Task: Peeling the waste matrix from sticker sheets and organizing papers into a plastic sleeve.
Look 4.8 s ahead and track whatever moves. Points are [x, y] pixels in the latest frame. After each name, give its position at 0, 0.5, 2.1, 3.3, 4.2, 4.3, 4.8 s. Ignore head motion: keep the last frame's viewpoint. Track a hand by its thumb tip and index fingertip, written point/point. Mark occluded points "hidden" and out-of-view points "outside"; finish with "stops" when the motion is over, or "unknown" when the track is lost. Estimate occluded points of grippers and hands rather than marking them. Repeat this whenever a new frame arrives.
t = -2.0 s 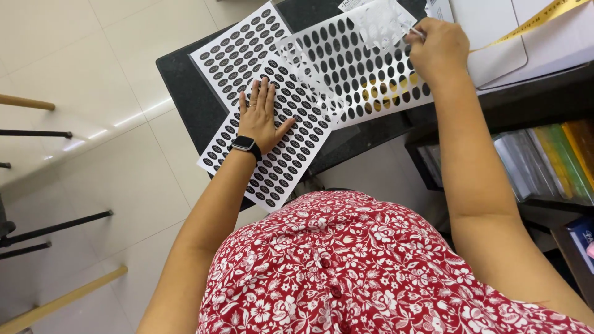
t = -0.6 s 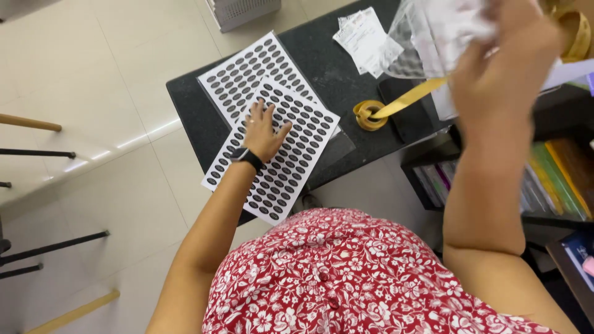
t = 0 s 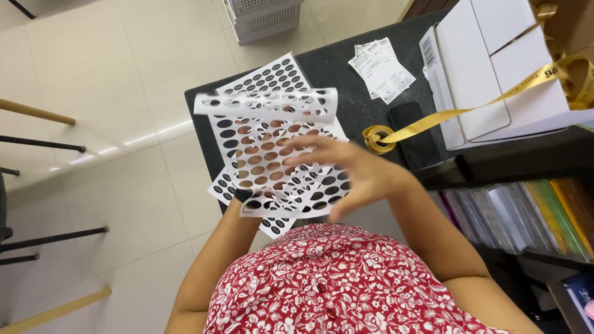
white sticker waste matrix with oval holes: [278, 150] [310, 116] [334, 149] outside hidden hidden hidden
sheet of black oval stickers: [274, 186] [274, 186] [274, 186] [274, 186] [274, 186] [274, 186] [287, 171]
left hand: [248, 118]/[289, 111] [243, 117]/[283, 114] [320, 140]/[337, 132] [558, 75]/[519, 41] [407, 98]/[396, 85] [382, 110]/[365, 97] [264, 190]/[243, 181]
right hand: [325, 218]/[290, 160] [350, 122]/[348, 96] [313, 194]/[320, 139] outside unknown

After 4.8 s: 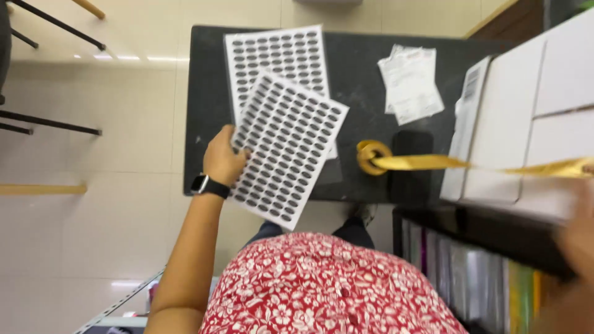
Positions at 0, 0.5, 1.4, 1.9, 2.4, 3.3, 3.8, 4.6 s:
sheet of black oval stickers: [283, 148] [252, 167] [367, 267] [360, 266] [347, 245] [329, 240] [323, 228] [308, 216]
clear plastic sleeve with sticker sheets: [278, 63] [278, 63] [278, 63] [278, 63] [286, 99] [286, 101] stops
left hand: [251, 156]/[235, 139] [187, 156]/[208, 151] [254, 197]/[265, 181] [283, 195]/[299, 172] [313, 190]/[326, 173] [283, 170]/[280, 170] [260, 175]/[263, 166] [251, 186]/[262, 184]

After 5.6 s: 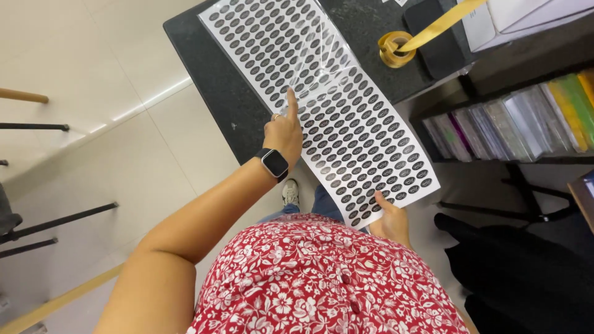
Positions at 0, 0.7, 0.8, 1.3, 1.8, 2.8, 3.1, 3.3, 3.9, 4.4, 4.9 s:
sheet of black oval stickers: [360, 147] [361, 139] [354, 133] [340, 108] [311, 68] [264, 47] [260, 68] [267, 65] [294, 66] [268, 73] [251, 59]
clear plastic sleeve with sticker sheets: [277, 45] [274, 45] [276, 43] [280, 48] [285, 44] [256, 37] [256, 66] [264, 64] [291, 63] [265, 71] [249, 57]
left hand: [289, 129]/[285, 113] [317, 129]/[323, 105] [318, 129]/[327, 103] [323, 127]/[333, 100] [324, 123]/[337, 97] [316, 111]/[328, 79] [319, 114]/[332, 89] [335, 115]/[353, 93] [374, 151]/[394, 141] [343, 134]/[350, 133] [324, 112]/[329, 100]
right hand: [377, 191]/[381, 177] [373, 179]/[378, 164] [368, 172]/[372, 158] [357, 149]/[360, 135] [331, 117]/[334, 108] [317, 89]/[313, 86] [321, 87]/[315, 84] [329, 90]/[321, 88] [347, 85]/[332, 83] [348, 88]/[329, 86] [331, 101]/[320, 90]

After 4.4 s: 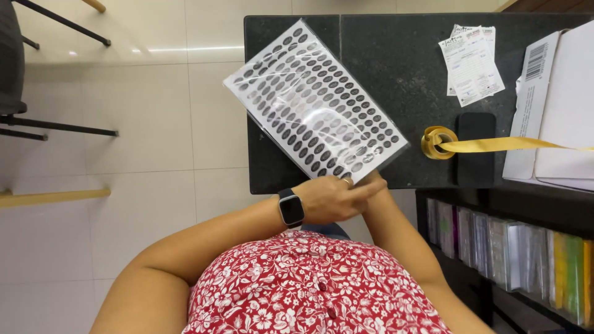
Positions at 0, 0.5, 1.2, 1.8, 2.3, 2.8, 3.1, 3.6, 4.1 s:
sheet of black oval stickers: [317, 107] [309, 88] [292, 52] [291, 51] [312, 60] [316, 61] [315, 55] [314, 51] [323, 40]
clear plastic sleeve with sticker sheets: [316, 105] [308, 86] [292, 51] [290, 50] [313, 59] [316, 60] [315, 55] [314, 51] [323, 40]
left hand: [357, 201]/[363, 202] [349, 168]/[359, 160] [321, 147]/[326, 116] [331, 137]/[323, 106] [336, 139]/[327, 134] [340, 131]/[340, 126] [347, 132]/[346, 126] [343, 126]/[337, 125] [318, 148]/[311, 142]
right hand: [380, 152]/[364, 141] [359, 158]/[355, 143] [347, 143]/[354, 126] [367, 86]/[379, 74] [379, 112]/[389, 102] [346, 132]/[350, 127] [345, 120]/[346, 117] [383, 110]/[388, 108] [376, 69]/[378, 72]

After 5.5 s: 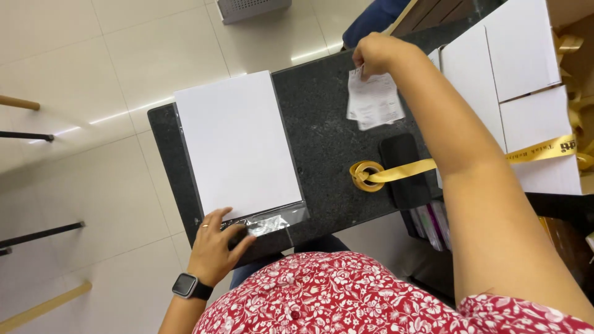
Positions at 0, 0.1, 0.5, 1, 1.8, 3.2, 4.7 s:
clear plastic sleeve with sticker sheets: [239, 150] [240, 153] [229, 154] [229, 154] [229, 154] [242, 184] [249, 175]
bunch of printed paper slips: [374, 97] [347, 90] [243, 175] [233, 194] [250, 238] [255, 182] [256, 207]
left hand: [252, 238]/[243, 228] [248, 230]/[244, 229] [249, 196]/[204, 164] [223, 187]/[211, 184] [242, 219]/[242, 200] [267, 225]/[256, 225] [283, 179]/[280, 149]
right hand: [364, 79]/[360, 73] [352, 68]/[348, 67] [275, 152]/[274, 143] [254, 180]/[259, 166] [278, 226]/[278, 217] [281, 194]/[293, 174] [309, 218]/[315, 217]

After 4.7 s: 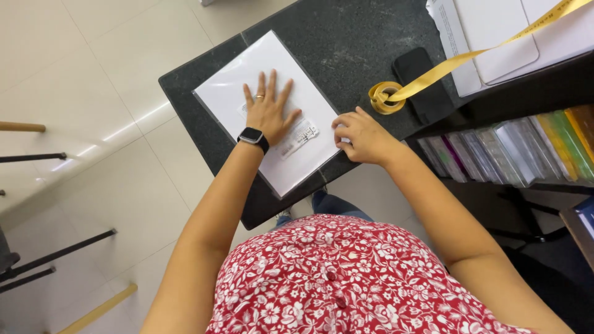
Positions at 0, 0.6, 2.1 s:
clear plastic sleeve with sticker sheets: [269, 115] [271, 110] [264, 140]
bunch of printed paper slips: [290, 133] [290, 133] [269, 147]
left hand: [304, 111]/[294, 83] [273, 98]/[252, 69] [281, 217]/[283, 202]
right hand: [336, 146]/[342, 144] [335, 145]/[343, 143] [306, 206]/[295, 174]

